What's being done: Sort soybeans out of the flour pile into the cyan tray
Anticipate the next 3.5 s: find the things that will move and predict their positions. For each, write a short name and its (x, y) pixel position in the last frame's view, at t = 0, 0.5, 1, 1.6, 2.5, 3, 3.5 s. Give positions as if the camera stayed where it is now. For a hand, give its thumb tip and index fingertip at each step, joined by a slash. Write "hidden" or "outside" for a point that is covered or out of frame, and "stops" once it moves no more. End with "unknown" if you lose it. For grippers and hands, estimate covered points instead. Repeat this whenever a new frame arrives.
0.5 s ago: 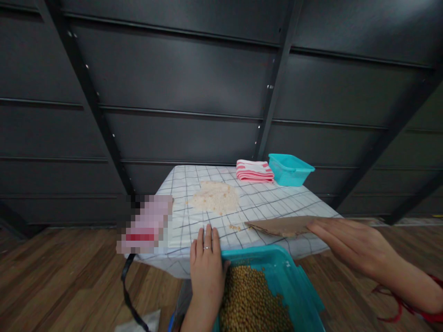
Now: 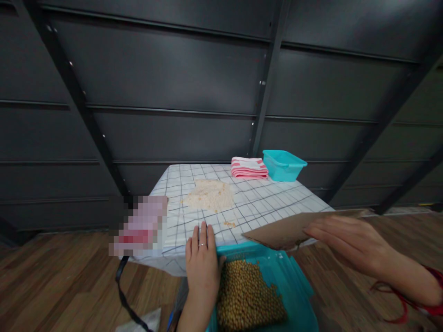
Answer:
brown cardboard piece: (295, 229) (293, 230) (278, 221) (278, 218) (283, 224) stops
right hand: (331, 239)/(307, 239) (329, 236)/(308, 233) (304, 223)/(288, 224) (300, 218)/(285, 221) (312, 231)/(292, 229) unknown

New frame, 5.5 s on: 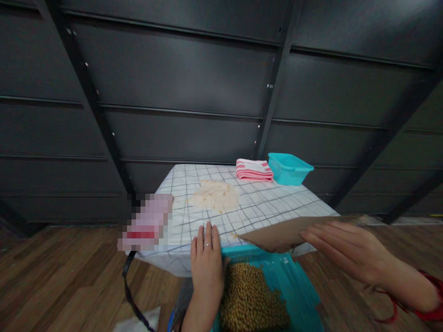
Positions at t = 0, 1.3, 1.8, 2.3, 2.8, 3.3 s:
brown cardboard piece: (295, 232) hidden (302, 246) (304, 246) (305, 247) (297, 236)

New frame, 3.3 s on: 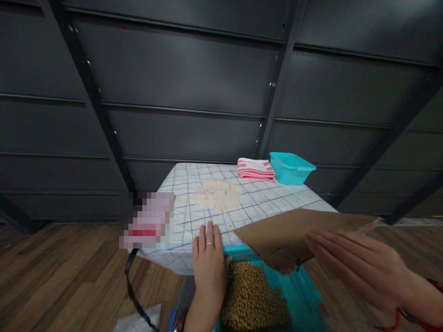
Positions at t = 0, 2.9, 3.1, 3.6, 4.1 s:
brown cardboard piece: (300, 236) (285, 232) (283, 226) (275, 227) (276, 228)
right hand: (342, 272)/(301, 252) (318, 243)/(292, 239) (313, 233)/(290, 229) (300, 236)/(281, 233) (304, 240)/(284, 237)

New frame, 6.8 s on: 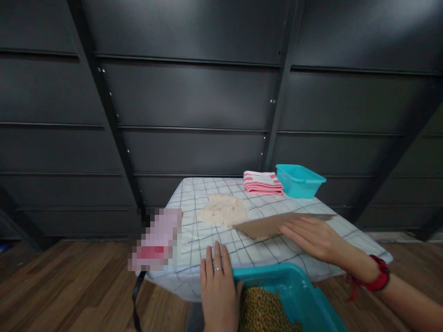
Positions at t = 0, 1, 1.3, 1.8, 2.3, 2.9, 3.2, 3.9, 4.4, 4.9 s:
brown cardboard piece: (277, 224) (241, 195) (242, 196) (245, 193) (239, 197) (237, 204) (242, 205) (236, 207) (253, 205) (255, 213)
right hand: (298, 233)/(282, 233) (247, 194)/(239, 193) (249, 193)/(242, 192) (259, 192)/(248, 191) (249, 194)/(239, 195) (249, 197)/(238, 199) (256, 198)/(245, 201) (250, 200)/(237, 206) (269, 197)/(259, 201) (274, 205)/(262, 210)

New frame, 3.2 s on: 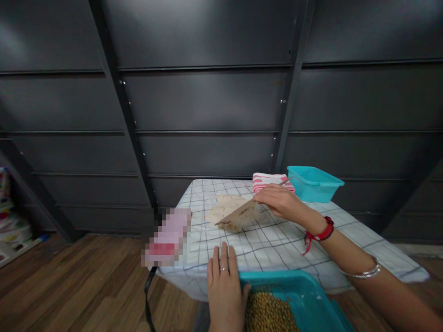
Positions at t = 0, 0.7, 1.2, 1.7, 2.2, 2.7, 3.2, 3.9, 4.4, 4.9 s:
brown cardboard piece: (248, 207) (242, 208) (260, 207) (262, 215) (269, 221) (274, 219) (276, 227) (279, 230) (282, 232) (286, 237)
right hand: (262, 200)/(251, 203) (257, 202)/(243, 208) (277, 199)/(265, 203) (281, 208)/(269, 212) (290, 213)/(278, 216) (297, 211)/(284, 214) (301, 219)/(287, 221) (303, 223)/(287, 226) (306, 225)/(291, 228) (307, 231)/(292, 235)

